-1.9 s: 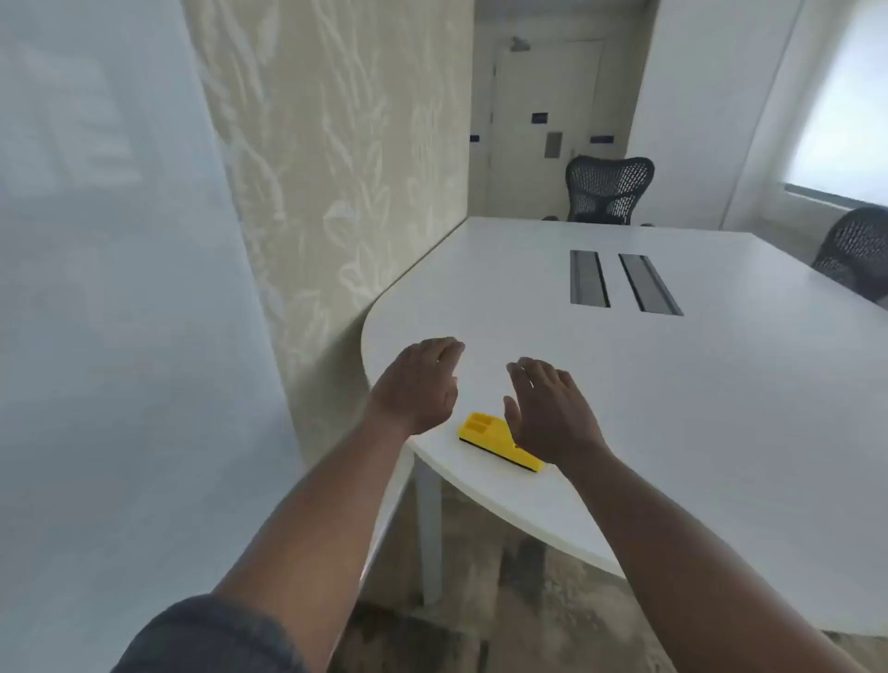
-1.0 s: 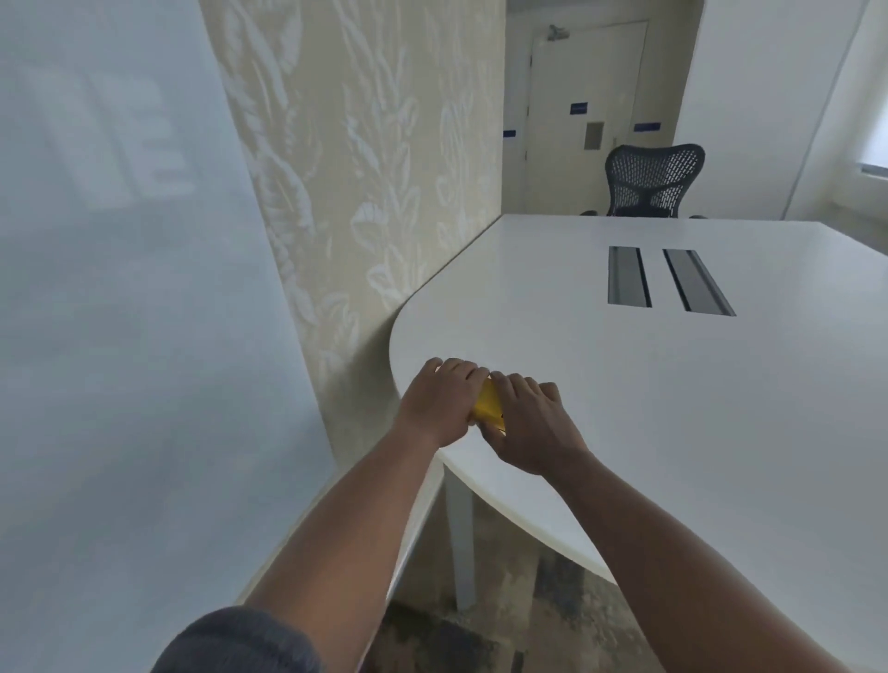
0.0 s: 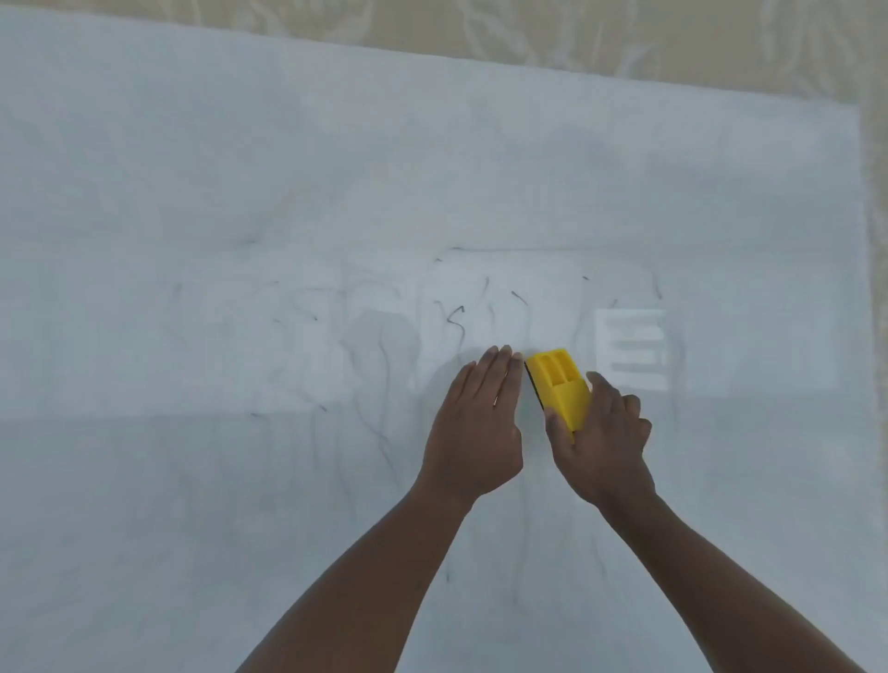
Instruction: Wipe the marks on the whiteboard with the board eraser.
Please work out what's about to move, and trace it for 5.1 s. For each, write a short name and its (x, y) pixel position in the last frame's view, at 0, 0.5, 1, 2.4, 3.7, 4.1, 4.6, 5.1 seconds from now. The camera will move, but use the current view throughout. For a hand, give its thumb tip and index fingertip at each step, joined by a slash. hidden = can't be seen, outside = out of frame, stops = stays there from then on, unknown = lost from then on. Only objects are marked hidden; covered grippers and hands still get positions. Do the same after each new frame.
yellow board eraser: (565, 397) (434, 315) (236, 258) outside (376, 245) (571, 279) (407, 297) (305, 509)
left hand: (503, 419)/(512, 362) (277, 389)/(268, 328) (68, 407)/(42, 349) (142, 420)/(114, 366) (209, 335)/(187, 285) (211, 339)/(187, 288) (214, 342)/(191, 292) (228, 380)/(199, 329)
right hand: (552, 412)/(587, 385) (430, 335)/(466, 292) (249, 265)/(286, 230) outside (379, 251)/(413, 220) (570, 272)/(606, 285) (409, 304)/(444, 273) (300, 526)/(310, 470)

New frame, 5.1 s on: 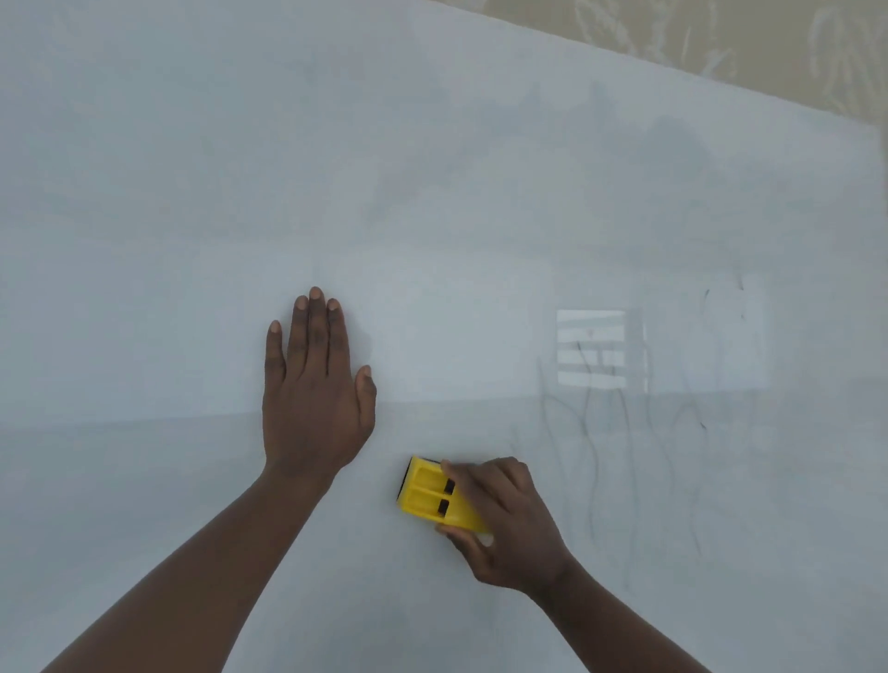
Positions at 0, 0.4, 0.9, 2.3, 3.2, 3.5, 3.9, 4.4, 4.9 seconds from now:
yellow board eraser: (455, 501) (520, 570) (591, 550) (678, 356) (549, 347) (614, 307) (700, 357) (494, 485) (674, 435)
left hand: (353, 362)/(321, 304) (409, 387)/(386, 325) (410, 390)/(391, 329) (441, 351)/(417, 293) (447, 345)/(421, 291) (445, 345)/(418, 290) (443, 345)/(420, 292) (446, 350)/(424, 296) (446, 353)/(424, 298)
right hand: (441, 520)/(447, 459) (506, 586)/(517, 534) (571, 554)/(613, 525) (664, 353)/(697, 344) (537, 359)/(548, 311) (604, 314)/(625, 279) (684, 358)/(714, 349) (479, 497)/(501, 446) (656, 436)/(690, 421)

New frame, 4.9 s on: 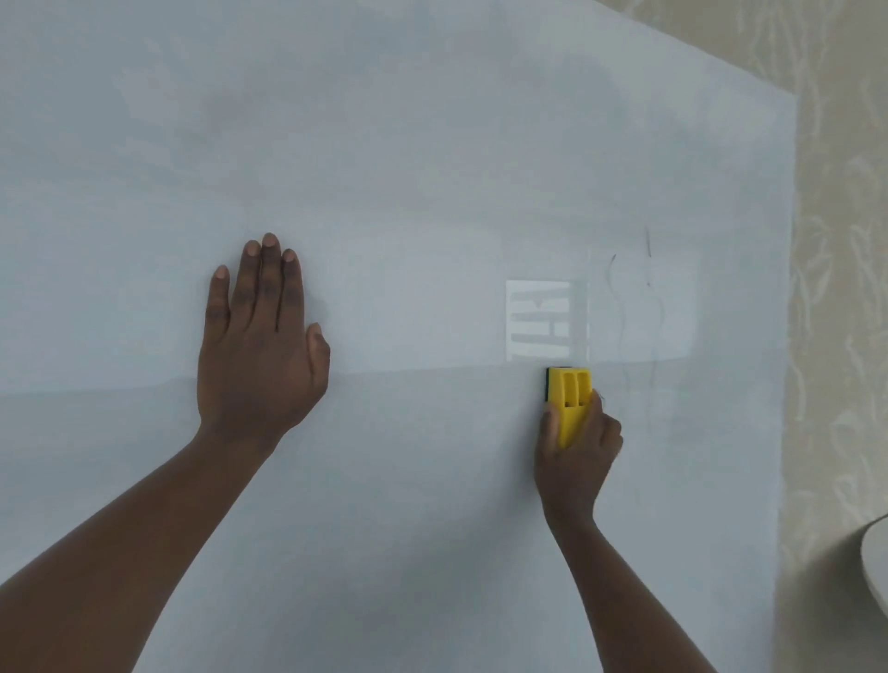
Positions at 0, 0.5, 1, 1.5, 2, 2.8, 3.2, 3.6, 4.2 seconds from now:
yellow board eraser: (569, 409) (604, 364) (608, 228) (658, 229) (657, 375) (647, 293) (644, 420) (618, 527) (585, 512)
left hand: (303, 320)/(274, 252) (452, 294)/(438, 228) (474, 286)/(455, 227) (474, 288)/(455, 230) (478, 303)/(459, 247) (480, 311)/(462, 255) (478, 332)/(464, 275) (475, 366)/(464, 308) (468, 387)/(460, 329)
right hand: (550, 411)/(587, 395) (593, 375)/(622, 342) (599, 239)/(622, 200) (646, 244)/(672, 208) (646, 399)/(659, 355) (640, 313)/(653, 269) (635, 446)/(647, 398) (598, 542)/(632, 503) (567, 522)/(600, 492)

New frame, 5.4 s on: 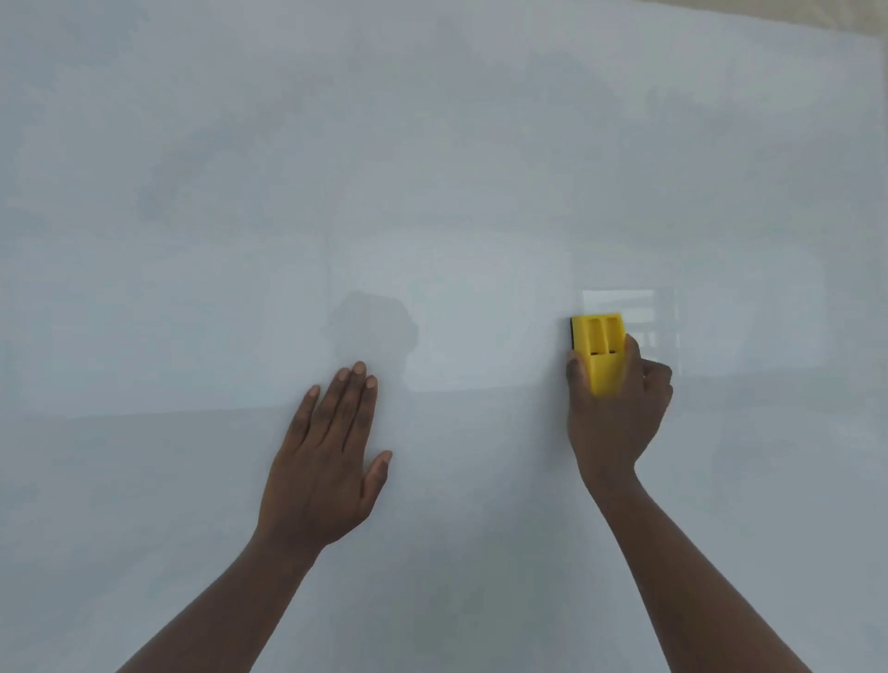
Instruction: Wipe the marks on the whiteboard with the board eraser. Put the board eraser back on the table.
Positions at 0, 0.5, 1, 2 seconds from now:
yellow board eraser: (601, 358) (357, 363) (324, 462) outside
left hand: (380, 444)/(361, 375) (280, 471)/(266, 395) (298, 493)/(297, 414) outside
right hand: (577, 357)/(625, 340) (339, 378)/(366, 324) (318, 512)/(329, 412) outside

